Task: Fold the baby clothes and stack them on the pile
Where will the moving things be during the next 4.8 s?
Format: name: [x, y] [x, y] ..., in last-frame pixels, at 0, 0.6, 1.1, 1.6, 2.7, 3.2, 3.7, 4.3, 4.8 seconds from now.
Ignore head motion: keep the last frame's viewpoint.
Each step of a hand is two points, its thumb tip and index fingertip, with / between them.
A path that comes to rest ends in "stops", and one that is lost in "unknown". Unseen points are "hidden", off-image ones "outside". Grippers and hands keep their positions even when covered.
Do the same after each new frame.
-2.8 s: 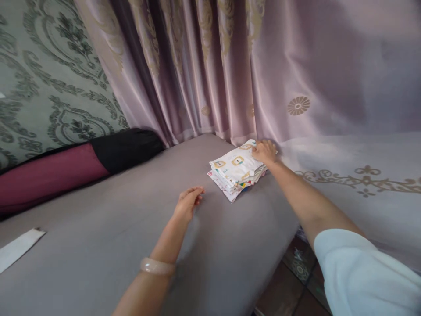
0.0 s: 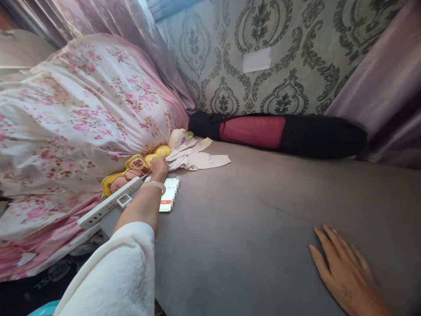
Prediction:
white long-sleeved baby shirt: [196, 156] [196, 155] [220, 152] [248, 179] [289, 224] [286, 221] [286, 221] [281, 223] [308, 225]
left hand: [168, 164]/[166, 161] [187, 139]/[185, 141] [216, 146]/[214, 150] [251, 171]/[247, 172] [232, 208]/[234, 201] [159, 204]/[168, 194] [164, 202]/[171, 196] [259, 263]/[257, 235] [254, 235]/[253, 221]
right hand: [315, 251]/[316, 230] [314, 249]/[316, 230] [314, 248]/[315, 230] [307, 219]/[303, 204] [330, 233]/[327, 230] [322, 236]/[320, 235] [324, 235]/[323, 233] [302, 230]/[299, 233] [345, 230]/[330, 224]

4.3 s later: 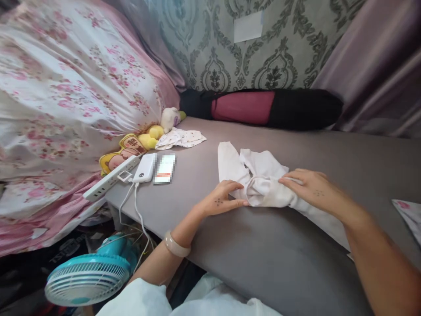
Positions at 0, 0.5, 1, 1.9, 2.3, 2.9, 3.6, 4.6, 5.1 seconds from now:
white long-sleeved baby shirt: [266, 183] [289, 181] [304, 184] [325, 126] [317, 120] [317, 156] [321, 129] [328, 134] [328, 195]
left hand: [247, 206]/[246, 189] [243, 189]/[243, 180] [239, 165]/[237, 169] [273, 64]/[269, 70] [272, 60]/[265, 68] [295, 40]/[273, 57] unknown
right hand: [281, 180]/[279, 185] [309, 168]/[301, 168] [340, 176]/[331, 170] outside outside outside outside outside outside

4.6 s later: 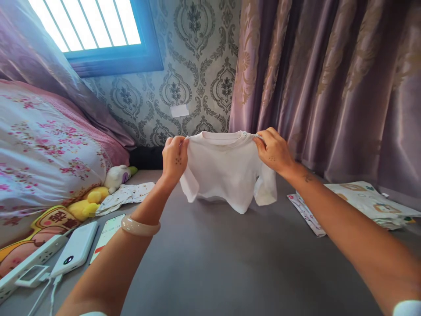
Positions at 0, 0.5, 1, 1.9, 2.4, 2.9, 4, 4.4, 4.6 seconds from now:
white long-sleeved baby shirt: [224, 169] [224, 203] [220, 238] [220, 231] [220, 229] [220, 220] [218, 220] [219, 223] [218, 225]
left hand: [187, 142]/[188, 145] [174, 148]/[175, 147] [195, 189]/[194, 190] [201, 186]/[199, 187] [202, 184]/[200, 186] [185, 196]/[179, 202] [162, 197]/[162, 197] [174, 194]/[176, 191] [191, 188]/[193, 186]
right hand: [255, 138]/[254, 139] [263, 145]/[261, 147] [235, 188]/[237, 189] [227, 185]/[227, 184] [226, 184]/[227, 183] [254, 190]/[254, 194] [282, 202]/[276, 202] [266, 193]/[259, 193] [239, 184]/[236, 184]

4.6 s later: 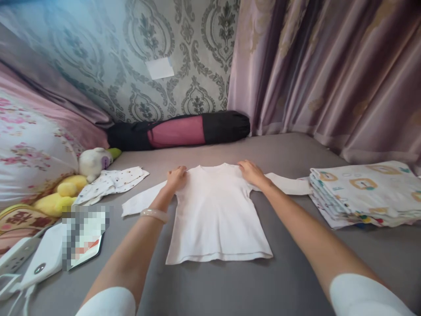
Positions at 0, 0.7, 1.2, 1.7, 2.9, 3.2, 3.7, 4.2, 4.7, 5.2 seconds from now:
white long-sleeved baby shirt: [216, 212] [214, 212] [216, 210] [215, 209] [214, 207] [214, 205] [214, 205] [215, 203] [214, 203] [217, 202]
left hand: [184, 173]/[187, 170] [191, 167]/[189, 169] [177, 173]/[173, 179] [177, 173]/[173, 172] [170, 239]/[166, 231] [196, 221]/[197, 212] [202, 207]/[200, 197] [179, 193]/[177, 197] [176, 190]/[176, 191] [206, 195]/[203, 185]
right hand: [241, 167]/[237, 167] [231, 164]/[230, 165] [248, 166]/[251, 169] [253, 167]/[254, 168] [263, 235]/[275, 244] [235, 213]/[235, 211] [217, 221]/[215, 203] [194, 265]/[186, 244] [189, 272]/[181, 247] [190, 279]/[182, 249]

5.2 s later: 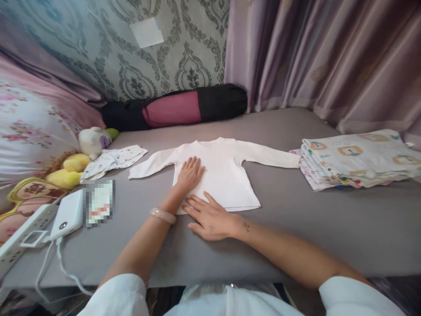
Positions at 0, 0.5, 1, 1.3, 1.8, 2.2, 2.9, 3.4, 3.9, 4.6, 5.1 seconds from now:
left hand: [202, 168]/[200, 159] [228, 170]/[231, 166] [245, 176]/[241, 164] [251, 182]/[244, 169] [251, 195]/[243, 178] [247, 189]/[240, 177] [221, 180]/[209, 169] [202, 181]/[187, 173] stops
right hand: [188, 228]/[181, 208] [246, 160]/[242, 157] [249, 154]/[244, 156] [236, 155]/[232, 154] [217, 150]/[221, 142] [222, 141]/[221, 139] [224, 139]/[221, 138] [197, 141]/[195, 143] [191, 141]/[190, 143] [184, 148]/[183, 145] [213, 164]/[213, 157]

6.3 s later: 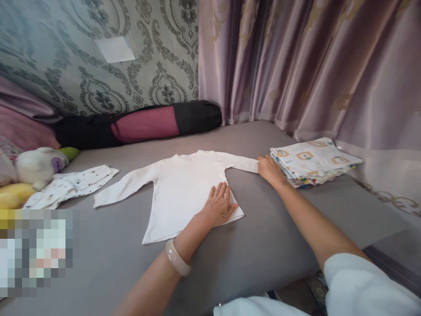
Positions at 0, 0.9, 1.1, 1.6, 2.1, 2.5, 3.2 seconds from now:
white long-sleeved baby shirt: [189, 193] [191, 191] [191, 190] [190, 190] [194, 188] stops
left hand: [237, 205]/[230, 188] [223, 188]/[217, 176] [223, 188]/[217, 176] [215, 175]/[215, 170] [219, 162]/[217, 159] [223, 163]/[217, 153] [212, 162]/[208, 153]
right hand: [260, 163]/[258, 162] [249, 152]/[246, 151] [239, 142]/[238, 140] [235, 131]/[239, 130] [242, 126]/[244, 125] [240, 123]/[243, 124] [213, 133]/[217, 132]

